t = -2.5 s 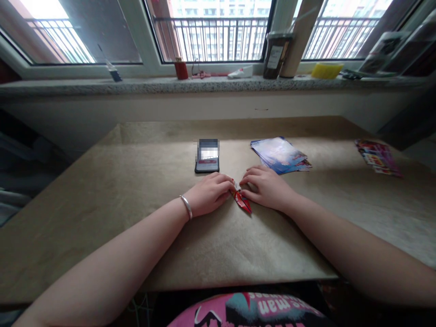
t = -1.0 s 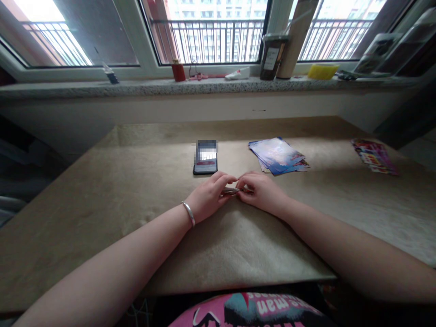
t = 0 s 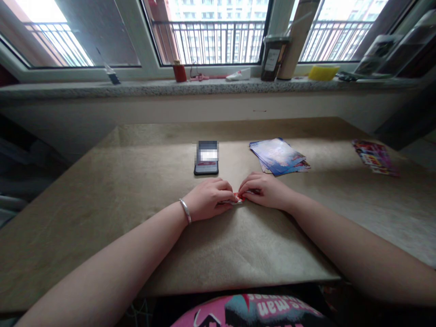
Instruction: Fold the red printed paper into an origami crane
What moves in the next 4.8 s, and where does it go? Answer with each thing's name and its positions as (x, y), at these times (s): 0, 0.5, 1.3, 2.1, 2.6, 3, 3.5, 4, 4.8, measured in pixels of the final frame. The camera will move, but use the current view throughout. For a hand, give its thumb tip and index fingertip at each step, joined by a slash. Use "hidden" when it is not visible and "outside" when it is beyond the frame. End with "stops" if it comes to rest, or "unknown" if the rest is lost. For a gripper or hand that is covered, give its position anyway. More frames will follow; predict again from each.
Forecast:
red printed origami paper: (236, 198) (238, 191) (241, 191) (240, 191) (239, 191) (238, 193) (237, 189) (239, 186) (237, 183)
left hand: (233, 205)/(238, 203) (231, 191)/(233, 193) (232, 197)/(238, 190) (231, 194)/(238, 190) (232, 194)/(236, 192) (235, 196)/(234, 193) (234, 195)/(234, 194) (237, 193)/(233, 192) (235, 190)/(234, 190)
right hand: (244, 195)/(240, 199) (244, 190)/(239, 191) (248, 187)/(241, 188) (242, 190)/(240, 190) (242, 190)/(240, 192) (240, 194)/(240, 194) (243, 193)/(241, 196) (241, 192)/(242, 193) (242, 190)/(241, 190)

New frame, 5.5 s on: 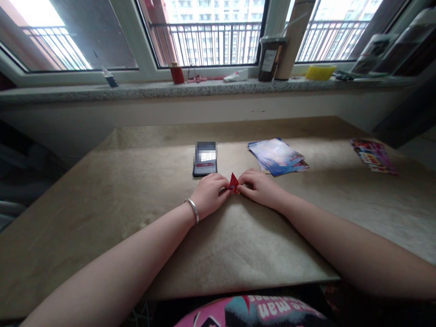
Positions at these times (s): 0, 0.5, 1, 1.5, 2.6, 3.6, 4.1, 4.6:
left hand: (231, 192)/(232, 192) (232, 191)/(231, 192) (232, 188)/(229, 187) (231, 189)/(228, 184) (230, 194)/(235, 191) (224, 197)/(235, 195) (218, 197)/(236, 196) (225, 196)/(238, 192)

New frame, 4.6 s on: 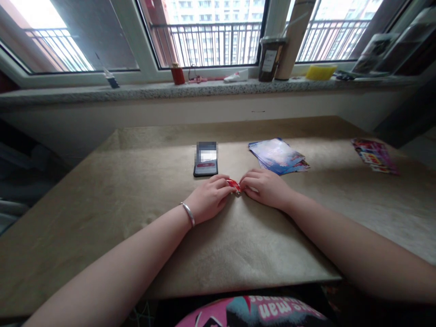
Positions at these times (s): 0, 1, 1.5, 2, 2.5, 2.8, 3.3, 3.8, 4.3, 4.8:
left hand: (226, 195)/(239, 192) (227, 196)/(230, 193) (230, 195)/(228, 193) (229, 191)/(227, 192) (228, 190)/(228, 188) (228, 191)/(228, 188) (228, 192)/(230, 189) (229, 194)/(229, 195) (231, 193)/(228, 198) (227, 191)/(232, 193)

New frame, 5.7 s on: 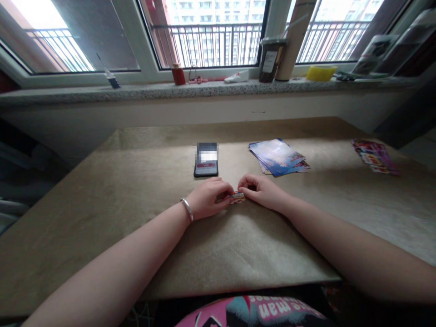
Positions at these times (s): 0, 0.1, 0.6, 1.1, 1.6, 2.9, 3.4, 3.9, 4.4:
red printed origami paper: (236, 197) (236, 195) (237, 194) (238, 195) (237, 195) (232, 195) (227, 186) stops
left hand: (232, 199)/(232, 199) (231, 197)/(232, 196) (232, 195)/(233, 194) (233, 197)/(234, 196) (231, 200)/(235, 199) (227, 193)/(226, 196) (234, 193)/(229, 186) (231, 189)/(233, 188) (230, 192)/(231, 193)
right hand: (240, 191)/(240, 192) (239, 190)/(239, 191) (239, 189)/(238, 189) (243, 190)/(239, 192) (242, 200)/(240, 200) (239, 195)/(243, 197) (238, 189)/(240, 193) (235, 188)/(239, 192) (234, 195)/(243, 198)

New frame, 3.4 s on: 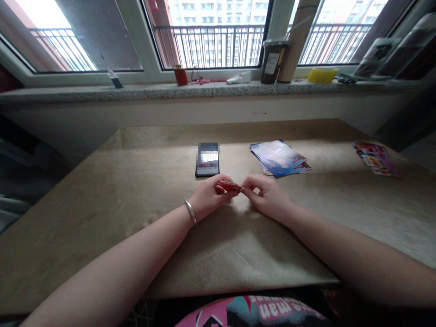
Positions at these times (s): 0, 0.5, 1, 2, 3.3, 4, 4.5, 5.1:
red printed origami paper: (231, 187) (231, 181) (232, 184) (234, 181) (238, 190) (238, 191) (236, 193) (240, 190)

